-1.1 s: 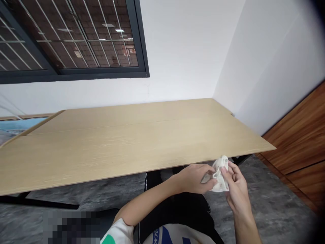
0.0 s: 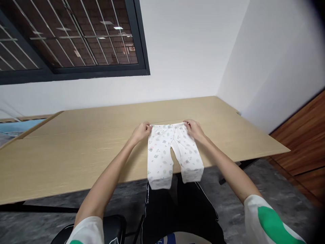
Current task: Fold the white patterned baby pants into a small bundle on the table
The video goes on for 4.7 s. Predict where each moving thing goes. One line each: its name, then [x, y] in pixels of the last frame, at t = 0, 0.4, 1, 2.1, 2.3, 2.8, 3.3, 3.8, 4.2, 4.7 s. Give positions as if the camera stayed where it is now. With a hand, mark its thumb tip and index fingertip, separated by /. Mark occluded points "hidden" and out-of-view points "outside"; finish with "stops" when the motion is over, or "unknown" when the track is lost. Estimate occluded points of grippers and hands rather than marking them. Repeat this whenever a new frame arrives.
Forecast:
white patterned baby pants: [172, 144] [168, 144] [169, 142] [166, 143] [164, 145] [158, 152] stops
left hand: [152, 127]/[152, 129] [153, 127]/[153, 130] [169, 131]/[167, 131] [187, 157]/[190, 162] [175, 161]/[179, 167] [150, 174]/[154, 179] [158, 182]/[158, 175] [165, 183]/[164, 173] [165, 184]/[164, 173] [161, 182]/[164, 173]
right hand: [186, 124]/[182, 124] [179, 125]/[176, 125] [178, 122]/[177, 121] [176, 122]/[178, 120] [173, 119]/[176, 118] [155, 123]/[156, 120] [139, 145]/[136, 138] [150, 159]/[143, 151] [151, 134]/[150, 128] [153, 135]/[149, 128]

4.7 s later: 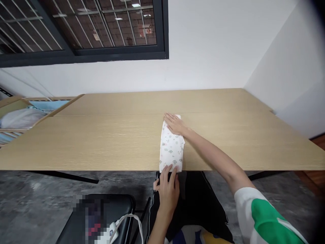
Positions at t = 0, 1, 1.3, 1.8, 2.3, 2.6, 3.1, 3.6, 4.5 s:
white patterned baby pants: [172, 144] [176, 141] [176, 139] [175, 137] [176, 139] [176, 140] [174, 139] [182, 154] [180, 143]
left hand: [173, 176]/[177, 167] [172, 178]/[169, 176] [182, 166]/[179, 155] [184, 161]/[179, 154] [185, 161]/[180, 151] [185, 161]/[180, 151] [183, 160]/[177, 153] [180, 174]/[177, 160] [175, 145]/[174, 137]
right hand: [167, 126]/[163, 118] [186, 145]/[182, 144] [178, 125]/[176, 125] [166, 153]/[158, 146] [167, 140]/[162, 133] [168, 132]/[164, 124] [180, 152]/[176, 146] [195, 167]/[187, 162] [187, 140]/[185, 134]

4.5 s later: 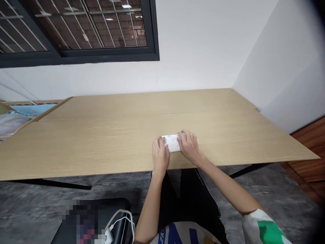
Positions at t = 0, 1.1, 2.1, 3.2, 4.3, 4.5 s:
white patterned baby pants: [172, 143] [174, 142] [172, 141] [172, 139] [178, 144] [210, 164]
left hand: [167, 145]/[166, 137] [173, 152]/[167, 138] [169, 145]/[165, 143] [180, 155]/[177, 146] [174, 150]/[173, 150] [205, 177]/[202, 175]
right hand: [179, 139]/[177, 134] [183, 151]/[176, 137] unknown

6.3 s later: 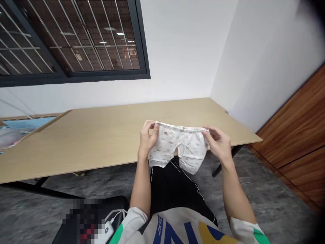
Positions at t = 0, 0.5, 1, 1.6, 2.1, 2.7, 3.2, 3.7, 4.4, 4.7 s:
white patterned baby pants: [178, 144] [166, 140] [163, 140] [164, 139] [164, 139] [164, 137] [164, 137] [156, 140] [152, 140] [153, 137]
left hand: [158, 125]/[159, 126] [150, 124]/[150, 126] [150, 123]/[150, 123] [150, 122]/[150, 121] [185, 146]/[180, 145] [187, 157]/[185, 153] [185, 150]/[183, 151] [154, 150]/[155, 155] [146, 159]/[145, 161] [155, 162]/[154, 159]
right hand: [204, 133]/[203, 129] [177, 122]/[175, 123] [174, 123]/[172, 121] [173, 119]/[172, 119] [173, 119]/[171, 120] [172, 119]/[172, 120] [172, 120]/[172, 119] [160, 115]/[161, 113] [141, 127]/[140, 124] [142, 156]/[133, 150]

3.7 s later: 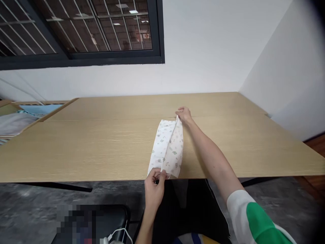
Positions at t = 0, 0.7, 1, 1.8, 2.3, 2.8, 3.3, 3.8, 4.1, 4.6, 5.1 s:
white patterned baby pants: [168, 148] [162, 150] [163, 147] [163, 149] [169, 152] [168, 148] [169, 148] [170, 139] [169, 139] [170, 141] [167, 147]
left hand: [165, 169]/[165, 175] [153, 180]/[152, 181] [165, 183]/[163, 177] [164, 185]/[165, 174] [165, 188]/[172, 177] [166, 183]/[170, 174] [171, 205]/[169, 205] [179, 167]/[174, 156] [176, 161]/[171, 153] [175, 162]/[171, 152] [173, 170]/[171, 160]
right hand: [174, 113]/[175, 110] [149, 128]/[148, 123] [148, 177]/[135, 165] [160, 131]/[159, 124] [165, 134]/[162, 127] [177, 179]/[170, 175] [179, 162]/[175, 161] [173, 126]/[171, 126] [162, 149]/[156, 142] [162, 141]/[158, 134] [170, 150]/[167, 145]

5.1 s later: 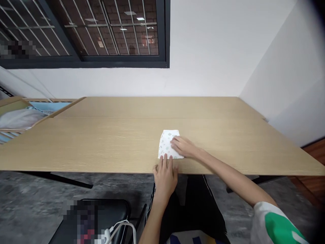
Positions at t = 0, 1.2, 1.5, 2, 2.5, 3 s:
white patterned baby pants: [170, 144] [171, 145] [173, 145] [176, 146] [176, 138] [177, 138]
left hand: [174, 166]/[173, 157] [176, 154]/[171, 143] [177, 153]/[168, 140] [175, 155]/[169, 140] [171, 142]/[166, 137] [184, 151]/[179, 144]
right hand: [172, 147]/[169, 143] [175, 146]/[172, 137] [178, 150]/[174, 139] [182, 154]/[179, 139] [182, 131]/[183, 125] [171, 140]/[167, 135]

